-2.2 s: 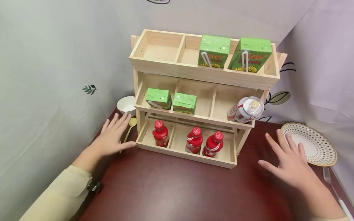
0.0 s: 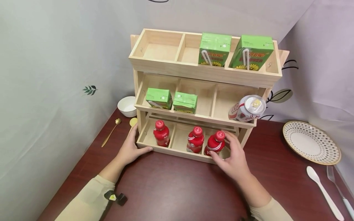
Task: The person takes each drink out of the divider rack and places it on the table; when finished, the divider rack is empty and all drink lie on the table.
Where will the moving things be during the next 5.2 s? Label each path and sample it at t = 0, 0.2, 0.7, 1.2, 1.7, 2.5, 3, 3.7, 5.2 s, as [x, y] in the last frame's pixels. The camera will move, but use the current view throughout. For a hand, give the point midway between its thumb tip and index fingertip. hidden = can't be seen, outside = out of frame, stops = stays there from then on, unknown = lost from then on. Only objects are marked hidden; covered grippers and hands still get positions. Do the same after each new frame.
red drink bottle: [215, 144] [215, 144] [219, 145] [230, 143] [249, 140] [271, 135] [265, 138] [265, 133] [266, 114]
right hand: [215, 144] [212, 144] [216, 146] [229, 143] [251, 140] [271, 134] [266, 136] [267, 129] [263, 113]

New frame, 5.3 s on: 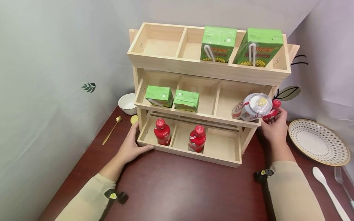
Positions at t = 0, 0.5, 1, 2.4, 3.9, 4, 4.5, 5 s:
right hand: [268, 111] [268, 111] [267, 112] [273, 124] [230, 156] [227, 155] [215, 153] [208, 149]

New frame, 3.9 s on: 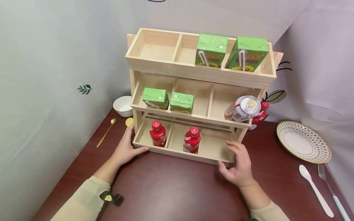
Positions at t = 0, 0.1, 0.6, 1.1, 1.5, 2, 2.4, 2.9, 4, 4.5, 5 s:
red drink bottle: [191, 141] [191, 141] [191, 141] [191, 141] [191, 141] [191, 141] [192, 140] [192, 141] [217, 149] [243, 154] [264, 157]
right hand: [223, 154] [221, 154] [209, 152] [202, 149] [198, 147] [193, 143] [189, 142] [190, 143] [217, 150] [245, 157] [268, 160]

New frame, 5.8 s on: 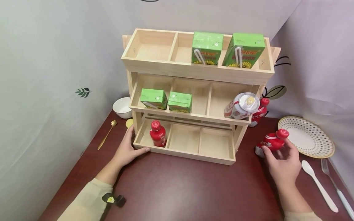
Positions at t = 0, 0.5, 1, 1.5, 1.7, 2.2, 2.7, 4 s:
red drink bottle: [272, 142] [274, 135] [275, 128] [275, 119] stops
right hand: [275, 144] [278, 134] [277, 125] [276, 117] [276, 116] [282, 114] [257, 140] [174, 148]

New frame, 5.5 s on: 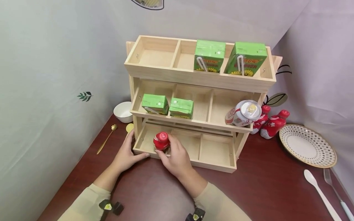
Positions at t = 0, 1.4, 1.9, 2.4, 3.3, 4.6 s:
red drink bottle: [161, 142] [220, 154] [249, 159] [261, 155] [261, 141] [260, 134]
right hand: [158, 143] [221, 156] [251, 162] [263, 157] [263, 141] [252, 114]

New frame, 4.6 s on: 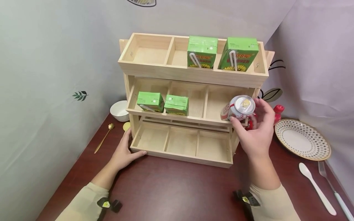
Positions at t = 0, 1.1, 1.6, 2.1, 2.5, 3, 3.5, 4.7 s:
white and red drink can: [238, 109] [267, 108] [294, 109] [294, 121] [282, 128] [274, 134] stops
right hand: [246, 109] [269, 110] [303, 109] [302, 121] [287, 124] [279, 130] [284, 126] [231, 112]

